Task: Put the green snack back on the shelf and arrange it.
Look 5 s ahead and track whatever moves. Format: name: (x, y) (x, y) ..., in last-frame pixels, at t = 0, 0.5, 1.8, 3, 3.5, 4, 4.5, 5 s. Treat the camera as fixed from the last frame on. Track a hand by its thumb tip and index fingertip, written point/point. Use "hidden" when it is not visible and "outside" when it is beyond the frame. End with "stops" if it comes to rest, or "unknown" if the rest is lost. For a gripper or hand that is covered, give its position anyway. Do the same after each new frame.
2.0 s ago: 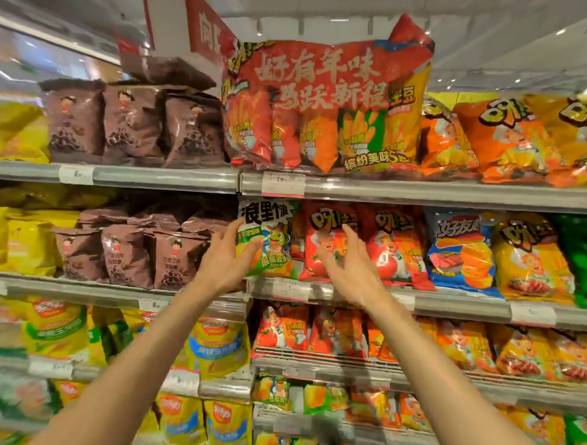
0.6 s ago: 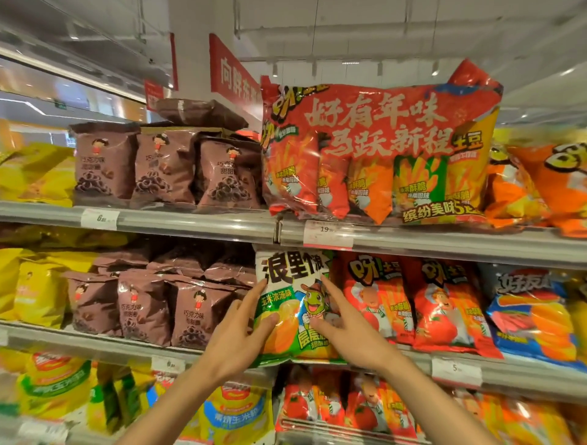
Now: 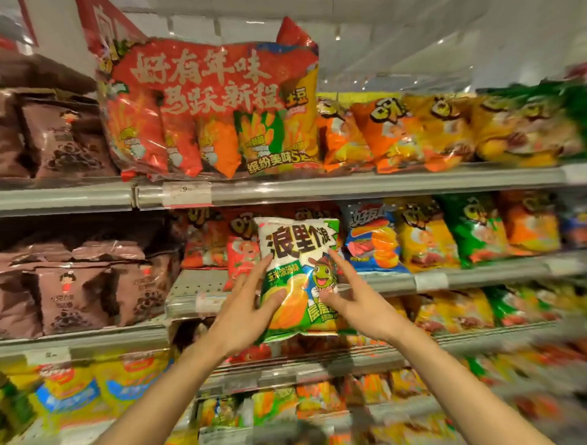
green and white corn chip bag: (301, 277) (517, 283) outside outside outside outside outside outside
left hand: (286, 289)/(272, 251) (517, 293)/(479, 253) outside outside outside outside outside outside
right hand: (321, 291)/(327, 248) (544, 297)/(542, 249) outside outside outside outside outside outside

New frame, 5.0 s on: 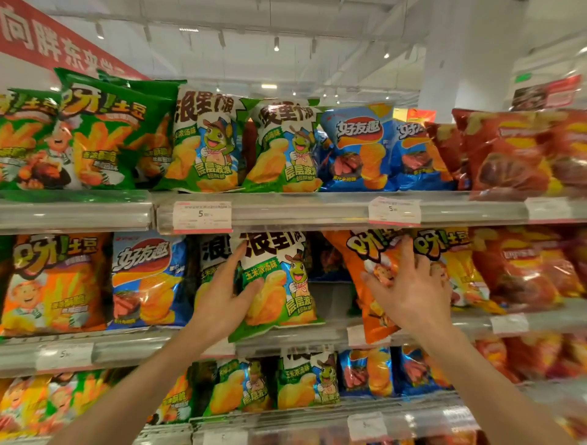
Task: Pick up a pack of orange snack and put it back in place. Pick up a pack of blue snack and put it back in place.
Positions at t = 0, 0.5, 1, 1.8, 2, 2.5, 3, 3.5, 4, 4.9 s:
green and white corn chip bag: (273, 283) (309, 271) (301, 269) stops
orange potato stick bag: (376, 282) (393, 287) (354, 302) (171, 339) (70, 346) outside outside outside outside outside
left hand: (261, 277)/(245, 239) (302, 271)/(286, 242) (339, 269)/(318, 263) (138, 307)/(137, 293) (18, 316)/(27, 303) outside outside outside outside outside
right hand: (366, 270)/(413, 237) (386, 281)/(432, 250) (343, 299)/(385, 251) (171, 310)/(206, 282) (48, 321)/(107, 300) outside outside outside outside outside

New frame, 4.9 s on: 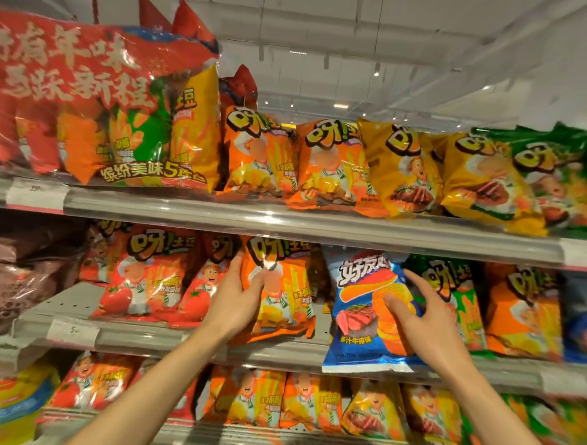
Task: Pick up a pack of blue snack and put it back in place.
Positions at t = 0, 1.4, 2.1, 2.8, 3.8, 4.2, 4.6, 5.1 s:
orange potato stick bag: (278, 289) (302, 290) stops
blue potato chip bag: (369, 310) (538, 377) outside outside outside outside outside outside
left hand: (265, 268)/(242, 248) (535, 382)/(514, 327) outside outside outside outside outside outside
right hand: (385, 295)/(401, 268) outside/(581, 346) outside outside outside outside outside outside

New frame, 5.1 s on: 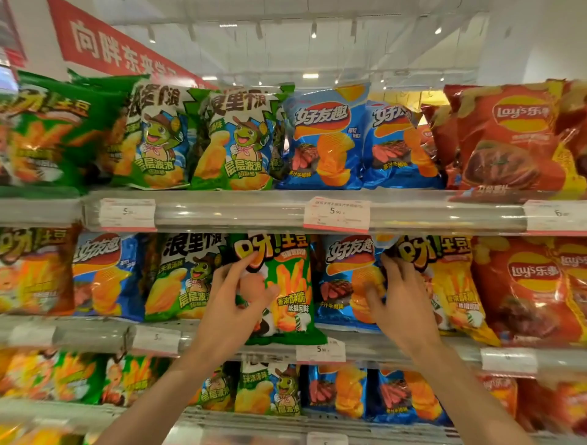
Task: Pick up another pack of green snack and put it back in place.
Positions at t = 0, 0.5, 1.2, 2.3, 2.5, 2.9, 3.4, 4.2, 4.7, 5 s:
blue potato chip bag: (351, 281) (339, 276) stops
green potato stick bag: (275, 288) (208, 298) (19, 291) (113, 268) (128, 267) (119, 268) stops
blue potato chip bag: (107, 275) (107, 275) (117, 272) (168, 297) (172, 303) (166, 301) (211, 307) (395, 302) (370, 296) (372, 293)
yellow potato stick bag: (449, 284) (449, 284) (449, 284) (449, 284) (449, 284) (449, 284) (449, 284) (449, 284) (434, 278) (448, 284)
left hand: (275, 288)/(261, 251) (182, 306)/(172, 265) outside (74, 270)/(69, 241) (98, 278)/(90, 248) (48, 282)/(51, 256) (151, 316)/(165, 266) (378, 308)/(358, 257) (351, 302)/(333, 255) (353, 302)/(338, 255)
right hand: (369, 286)/(384, 261) (306, 299)/(317, 277) (62, 264)/(145, 248) (149, 273)/(204, 255) (152, 278)/(206, 261) (149, 277)/(198, 264) (216, 277)/(272, 262) (469, 265)/(479, 273) (440, 280)/(465, 275) (457, 275)/(483, 275)

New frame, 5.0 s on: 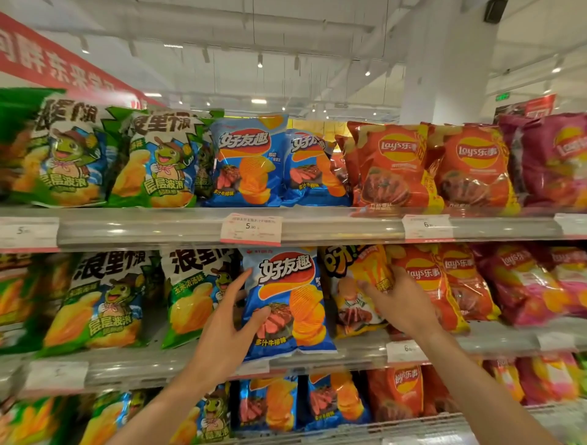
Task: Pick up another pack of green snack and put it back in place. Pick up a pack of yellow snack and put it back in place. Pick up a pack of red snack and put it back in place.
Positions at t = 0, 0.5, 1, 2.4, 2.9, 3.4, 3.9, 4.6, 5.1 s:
blue potato chip bag: (287, 301) (334, 292) (351, 289) hidden hidden hidden hidden hidden hidden
yellow potato stick bag: (360, 289) (414, 301) (428, 311) outside outside outside outside outside outside
left hand: (267, 311)/(253, 267) (323, 296)/(309, 258) (340, 301)/(327, 268) outside outside outside outside outside outside
right hand: (359, 279)/(383, 278) (429, 298)/(445, 290) (445, 316)/(461, 300) outside outside outside outside outside outside

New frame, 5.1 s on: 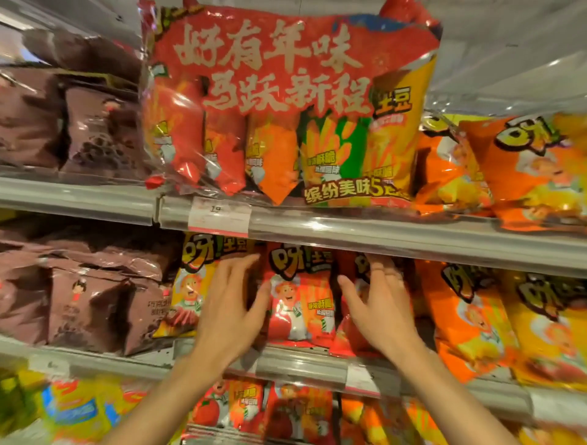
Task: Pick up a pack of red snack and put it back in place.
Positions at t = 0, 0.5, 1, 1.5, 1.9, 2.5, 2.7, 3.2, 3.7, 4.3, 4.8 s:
yellow potato stick bag: (197, 284) (197, 284) (197, 284) (197, 284) (197, 284) (239, 305) (233, 293) (217, 286) (298, 296) (331, 303) (335, 306)
red potato stick bag: (369, 305) (378, 306) (379, 305) (349, 304) (263, 295) (142, 318) (129, 319) (93, 307) (167, 282) (206, 282) (202, 275)
left hand: (268, 285)/(259, 256) (375, 295)/(360, 267) (386, 289)/(366, 261) (352, 285)/(331, 260) (257, 279)/(248, 255) (116, 318)/(127, 266) (104, 319)/(117, 265) (62, 306)/(73, 256) (165, 279)/(141, 246) (225, 289)/(186, 261) (251, 295)/(248, 279)
right hand: (345, 278)/(367, 274) (396, 306)/(406, 281) (405, 301)/(410, 277) (377, 302)/(385, 270) (291, 287)/(301, 257) (225, 288)/(246, 270) (204, 303)/(228, 277) (185, 288)/(233, 254) (286, 299)/(327, 253) (329, 318)/(366, 274) (337, 319)/(370, 277)

